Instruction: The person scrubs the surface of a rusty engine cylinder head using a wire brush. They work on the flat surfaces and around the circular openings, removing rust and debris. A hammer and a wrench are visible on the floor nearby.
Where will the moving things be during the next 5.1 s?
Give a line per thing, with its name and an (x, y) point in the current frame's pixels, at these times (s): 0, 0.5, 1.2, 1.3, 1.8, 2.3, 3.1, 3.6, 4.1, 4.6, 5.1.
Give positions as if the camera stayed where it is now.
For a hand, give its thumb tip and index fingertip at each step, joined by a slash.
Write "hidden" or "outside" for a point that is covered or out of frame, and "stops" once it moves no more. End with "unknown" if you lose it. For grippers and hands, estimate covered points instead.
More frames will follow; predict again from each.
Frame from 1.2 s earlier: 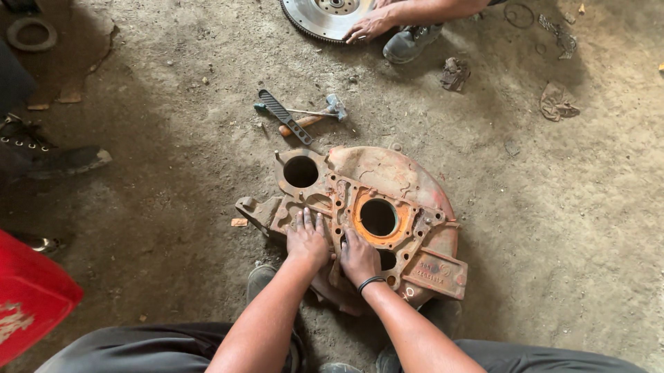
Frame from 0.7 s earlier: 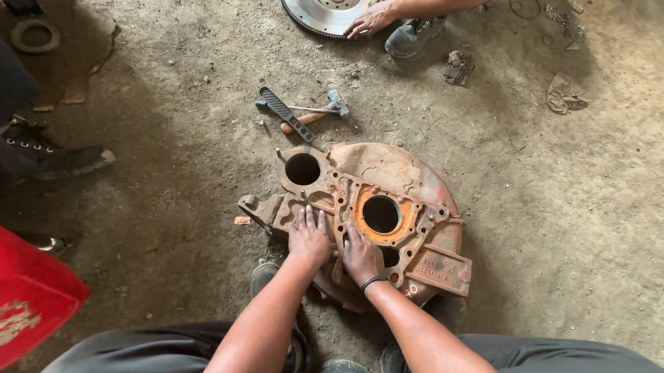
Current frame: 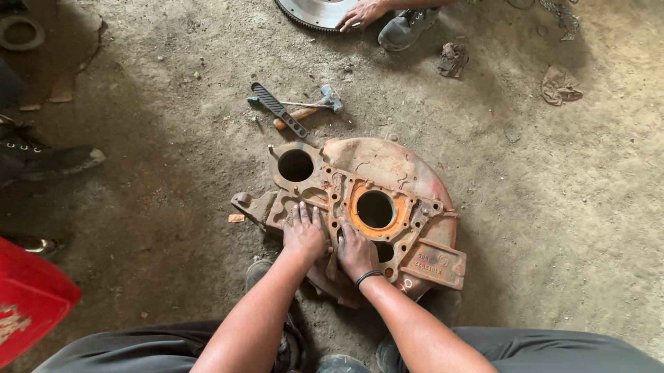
small metal scrubbing tool: hidden hidden hidden hidden (347, 219) (353, 226) (352, 235) (335, 229) (330, 209) (331, 203) (330, 197)
left hand: (327, 241)/(313, 204) (330, 246)/(314, 204) (326, 242)/(313, 206) (322, 234)/(313, 204) (330, 211)/(319, 200) (327, 231)/(321, 221) (321, 236)/(311, 212) (324, 227)/(304, 205) stops
right hand: (343, 239)/(341, 217) (342, 237)/(342, 217) (343, 239)/(343, 219) (346, 234)/(342, 218) (349, 230)/(349, 213) (356, 236)/(355, 217) (354, 243)/(354, 225) (346, 236)/(335, 223) (333, 213)/(330, 205) (334, 209)/(329, 200) (338, 202)/(327, 195)

